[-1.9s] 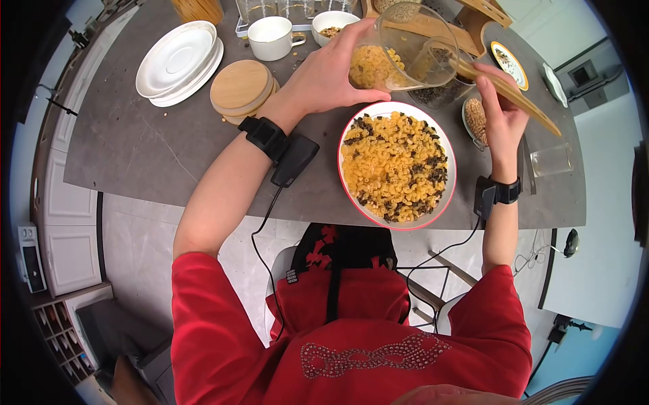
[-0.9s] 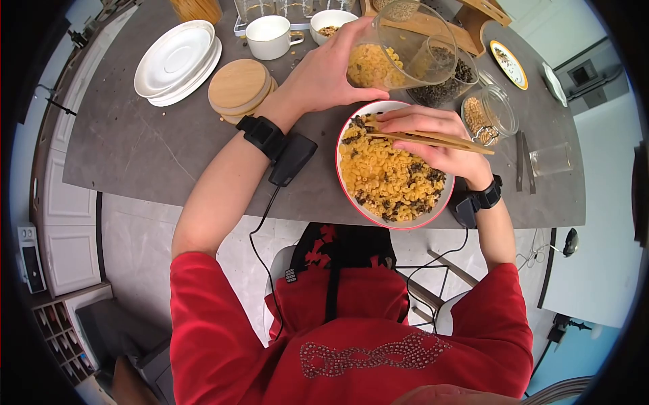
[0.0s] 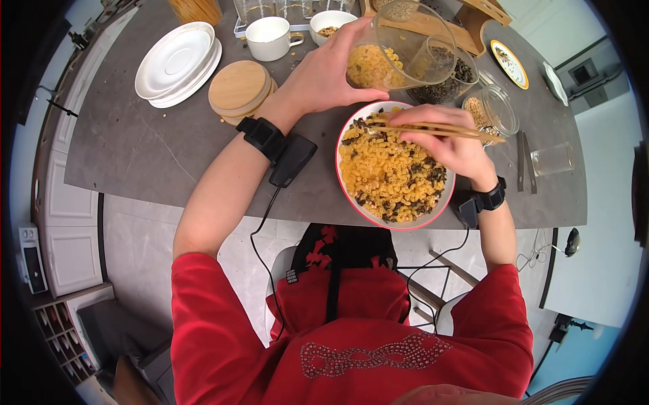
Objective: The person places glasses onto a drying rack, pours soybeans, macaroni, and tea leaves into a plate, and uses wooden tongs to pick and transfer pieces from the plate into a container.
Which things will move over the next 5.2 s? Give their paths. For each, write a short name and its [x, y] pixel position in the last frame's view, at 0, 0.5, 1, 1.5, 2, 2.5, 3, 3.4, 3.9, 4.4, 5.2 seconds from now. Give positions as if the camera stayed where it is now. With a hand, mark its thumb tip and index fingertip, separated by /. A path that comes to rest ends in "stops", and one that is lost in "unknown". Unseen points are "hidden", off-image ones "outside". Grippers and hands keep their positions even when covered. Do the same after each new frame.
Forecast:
wooden tongs: [438, 131] [508, 88] [449, 131] [454, 126] [525, 115] [426, 137] [428, 134] [425, 136] [439, 133] [514, 89] [440, 137]
right hand: [404, 137]/[398, 122] [481, 73]/[481, 58] [411, 137]/[408, 120] [418, 132]/[414, 120] [498, 90]/[497, 79] [396, 145]/[387, 123] [396, 139]/[387, 117] [395, 144]/[385, 124] [404, 140]/[399, 120] [486, 77]/[488, 61] [406, 148]/[401, 130]

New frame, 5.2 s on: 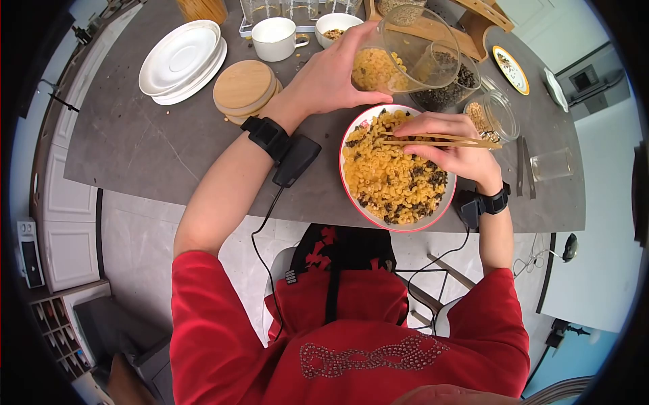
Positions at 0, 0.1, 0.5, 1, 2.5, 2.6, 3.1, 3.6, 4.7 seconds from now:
wooden tongs: [441, 141] [440, 140] [441, 139] [438, 147] [492, 132] [516, 122] [501, 126] [422, 156] [424, 152]
right hand: [407, 151]/[403, 133] [406, 150]/[403, 131] [408, 148]/[403, 130] [407, 152]/[397, 132] [457, 131]/[453, 118] [488, 107]/[486, 95] [466, 116]/[466, 103] [396, 167]/[382, 143] [392, 157]/[384, 139]

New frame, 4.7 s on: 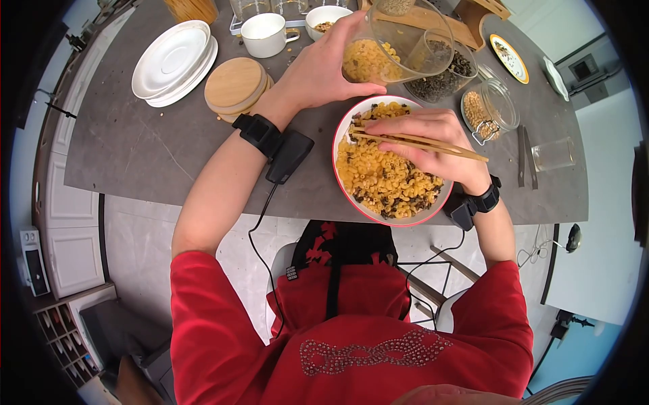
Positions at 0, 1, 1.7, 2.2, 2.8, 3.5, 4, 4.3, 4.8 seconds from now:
wooden tongs: [420, 143] [476, 116] [473, 125] [488, 107] [499, 99] [468, 130] [522, 83] [506, 99] [466, 138]
right hand: [388, 149]/[378, 131] [456, 138]/[451, 125] [448, 155]/[441, 142] [458, 129]/[456, 115] [480, 102]/[474, 87] [442, 156]/[432, 140] [498, 71]/[498, 54] [482, 99]/[477, 81] [442, 166]/[434, 151]

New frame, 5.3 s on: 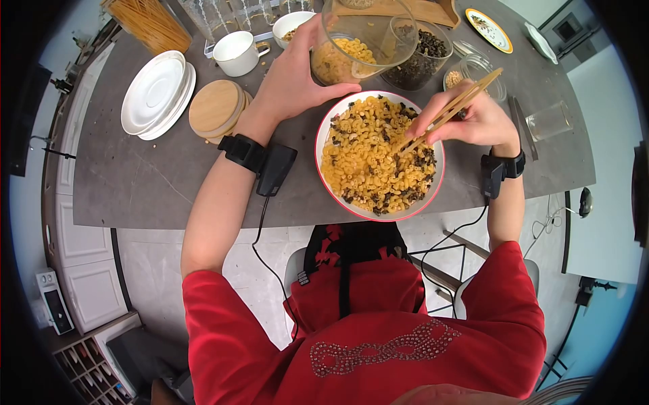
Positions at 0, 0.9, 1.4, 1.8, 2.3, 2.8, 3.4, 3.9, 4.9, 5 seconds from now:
wooden tongs: [449, 110] [445, 112] [459, 91] [480, 64] [435, 107] [441, 95] [453, 81] [446, 113] [457, 98] [452, 99]
right hand: [428, 143]/[421, 133] [421, 139]/[409, 126] [434, 111]/[425, 98] [453, 70]/[445, 49] [410, 129]/[398, 118] [416, 114]/[407, 105] [426, 96]/[420, 87] [425, 148]/[415, 133] [427, 124]/[421, 111] [425, 120]/[416, 107]

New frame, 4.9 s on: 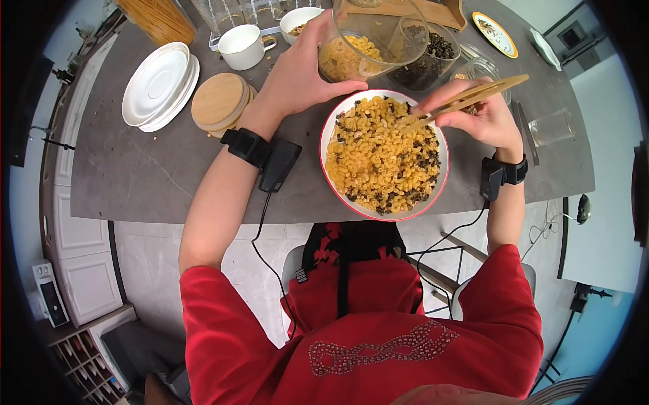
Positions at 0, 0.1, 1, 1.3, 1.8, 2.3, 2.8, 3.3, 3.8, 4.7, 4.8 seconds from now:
wooden tongs: [463, 101] [459, 101] [454, 125] [471, 105] [497, 59] [461, 107] [457, 110] [507, 68] [470, 104] [471, 98] [467, 99]
right hand: [432, 125]/[427, 113] [430, 122]/[422, 108] [432, 154]/[422, 142] [436, 140]/[428, 130] [479, 62]/[470, 44] [434, 134]/[434, 128] [431, 140]/[432, 131] [479, 60]/[477, 46] [444, 127]/[438, 117] [441, 111]/[437, 99] [439, 112]/[434, 101]

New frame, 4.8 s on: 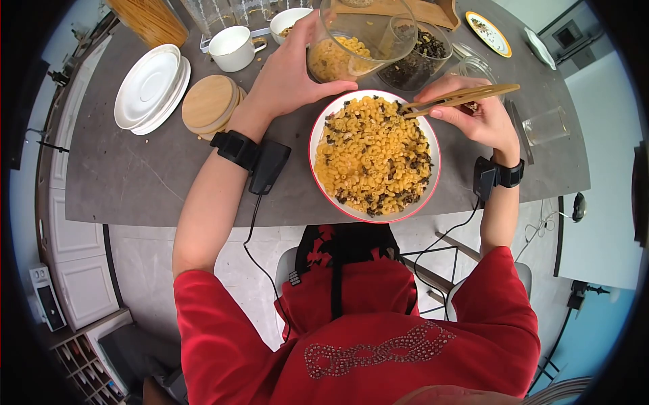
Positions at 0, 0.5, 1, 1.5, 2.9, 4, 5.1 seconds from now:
wooden tongs: [459, 98] [453, 104] [499, 70] [450, 104] [455, 101] [479, 88] [464, 99]
right hand: [431, 112]/[425, 100] [425, 121]/[419, 107] [471, 65]/[469, 46] [419, 117]/[412, 102] [431, 115]/[419, 102] [458, 86]/[450, 69] [433, 115]/[426, 104]

